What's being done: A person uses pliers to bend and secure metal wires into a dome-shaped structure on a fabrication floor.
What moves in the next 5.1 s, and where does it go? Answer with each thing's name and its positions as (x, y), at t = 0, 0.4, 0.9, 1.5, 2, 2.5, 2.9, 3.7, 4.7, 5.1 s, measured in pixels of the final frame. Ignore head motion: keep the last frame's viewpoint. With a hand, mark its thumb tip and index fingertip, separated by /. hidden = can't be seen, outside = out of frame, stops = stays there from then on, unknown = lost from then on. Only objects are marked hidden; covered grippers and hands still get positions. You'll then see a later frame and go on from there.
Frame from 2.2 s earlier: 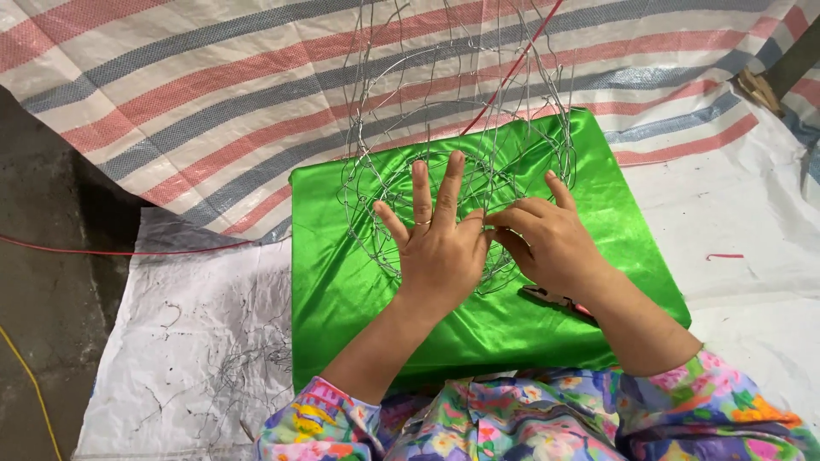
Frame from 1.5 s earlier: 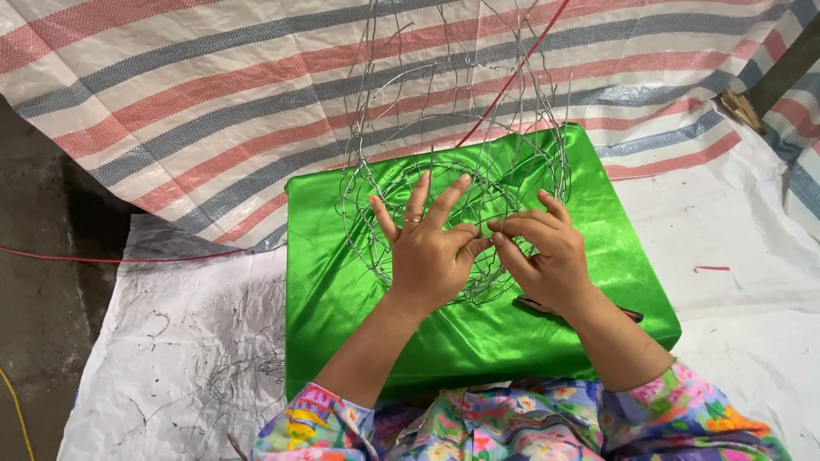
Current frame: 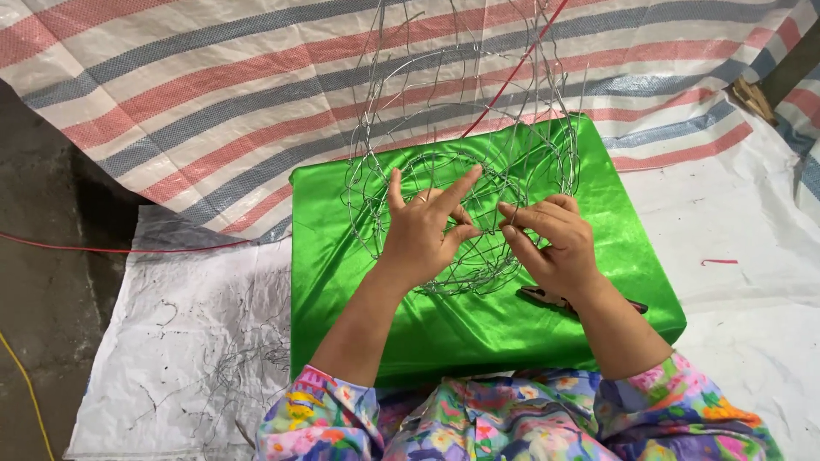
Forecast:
left hand: (481, 230)/(474, 168) (442, 208)/(440, 169) (430, 217)/(446, 180) (495, 257)/(464, 198) (474, 227)/(454, 191) (474, 223)/(496, 210) (503, 234)/(470, 227) (490, 228)/(474, 228) (494, 216)/(488, 219) (508, 225)/(481, 221)
right hand: (504, 224)/(499, 208) (511, 222)/(508, 212) (514, 218)/(511, 207) (499, 217)/(498, 209) (496, 219)/(492, 205) (490, 214)/(488, 197) (486, 218)/(485, 211) (497, 240)/(511, 211) (503, 216)/(503, 195) (512, 180)/(486, 173)

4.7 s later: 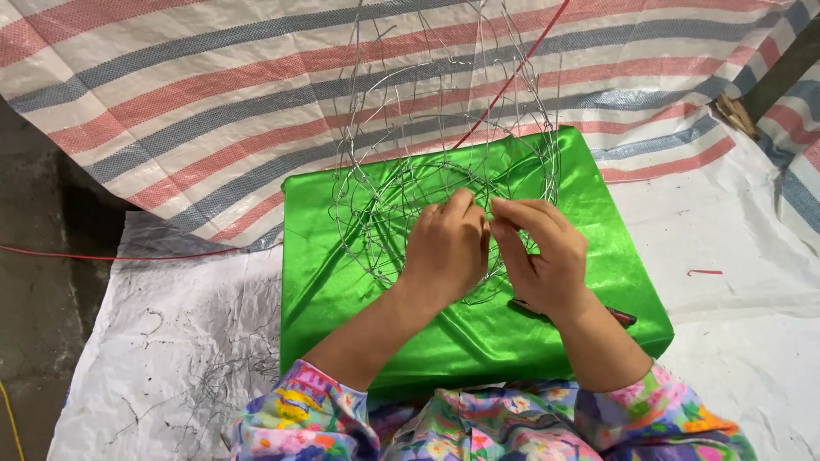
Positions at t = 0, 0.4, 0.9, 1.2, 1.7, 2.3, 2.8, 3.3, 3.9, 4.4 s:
left hand: (485, 222)/(478, 225) (498, 231)/(472, 227) (495, 240)/(474, 223) (499, 241)/(477, 222) (505, 239)/(478, 226) (504, 235)/(476, 226) (505, 236)/(474, 228) (499, 231)/(474, 223) stops
right hand: (492, 220)/(493, 200) (501, 186)/(476, 179) (479, 173)/(460, 164) (475, 171)/(463, 143) (483, 169)/(465, 157) (474, 172)/(467, 139) (482, 187)/(488, 187) (477, 175)/(479, 169) (479, 170)/(477, 161) (493, 197)/(501, 201)

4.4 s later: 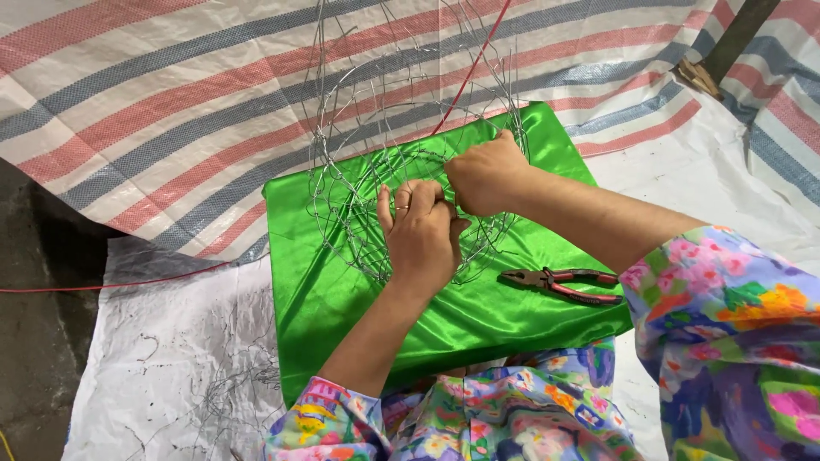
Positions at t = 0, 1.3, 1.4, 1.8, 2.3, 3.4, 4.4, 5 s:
silver wire dome frame: (418, 149) (415, 166) (416, 165) (426, 173) (423, 165) (417, 166) (425, 175) (424, 177)
left hand: (470, 221)/(448, 222) (467, 219)/(446, 218) (464, 215)/(448, 224) (467, 223)/(453, 223) (465, 224)/(456, 222) (470, 219)/(457, 194) (452, 198)/(375, 100) (367, 194)/(278, 103)
right hand: (466, 189)/(475, 192) (488, 308)/(483, 314) (512, 325)/(505, 321) (495, 142)/(495, 162) (425, 71)/(428, 79) (499, 136)/(521, 57) (475, 233)/(522, 119) (493, 212)/(548, 95)

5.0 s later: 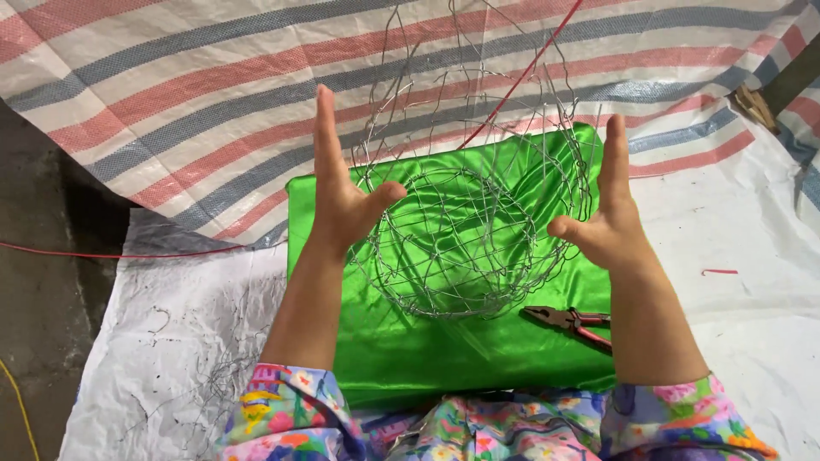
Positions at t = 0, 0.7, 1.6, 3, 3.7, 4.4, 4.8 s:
silver wire dome frame: (471, 186) (474, 180) (466, 183) (467, 185) (486, 158) (513, 145) (548, 129)
left hand: (411, 198)/(327, 89) (438, 152)/(421, 86) (369, 184)/(378, 170) (347, 155)/(350, 143) (325, 216)/(319, 197) (355, 252)/(330, 233) (355, 259)/(330, 240)
right hand: (538, 230)/(615, 112) (521, 199)/(544, 119) (545, 213)/(579, 153) (555, 212)/(593, 158) (618, 178)/(634, 170) (633, 161)/(641, 151) (703, 157)/(724, 146)

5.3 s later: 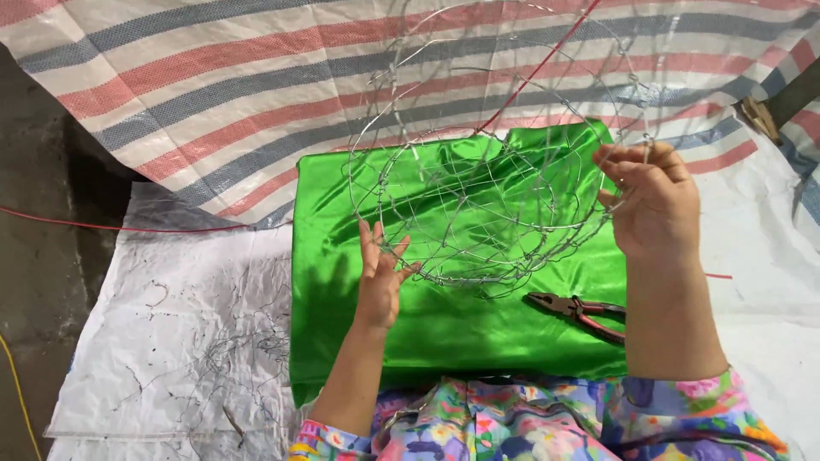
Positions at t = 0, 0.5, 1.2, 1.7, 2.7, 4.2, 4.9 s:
silver wire dome frame: (502, 151) (451, 165) (464, 156) (458, 167) stops
left hand: (383, 256)/(364, 222) (420, 262)/(362, 246) (347, 238)/(318, 215) (340, 226)/(327, 202) (348, 229)/(331, 210) (348, 223)/(332, 207) (417, 192)/(345, 135)
right hand: (625, 170)/(647, 157) (531, 192)/(530, 169) (672, 162)/(617, 127) (591, 67)/(554, 58) (591, 111)/(589, 122) (552, 116)/(557, 89) (547, 110)/(549, 82)

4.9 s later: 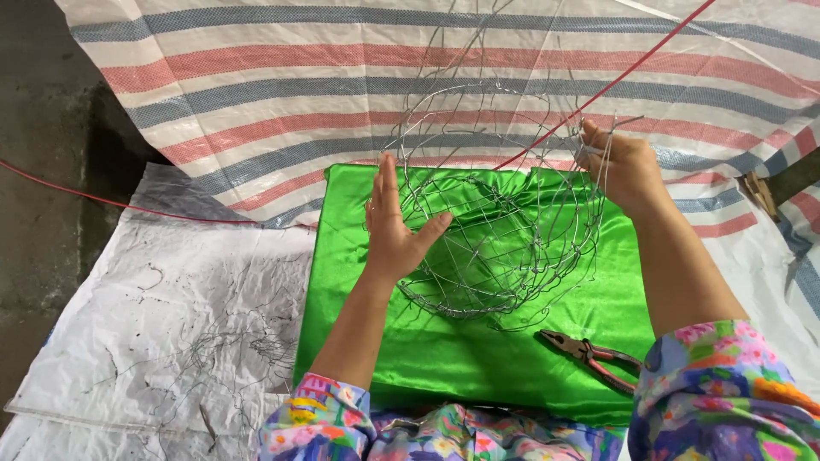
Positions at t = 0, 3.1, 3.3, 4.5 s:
silver wire dome frame: (493, 195) (534, 180) (534, 180) (466, 200)
right hand: (575, 157)/(579, 132) (693, 270)/(662, 235) (679, 284)/(648, 257) (535, 140)/(522, 101)

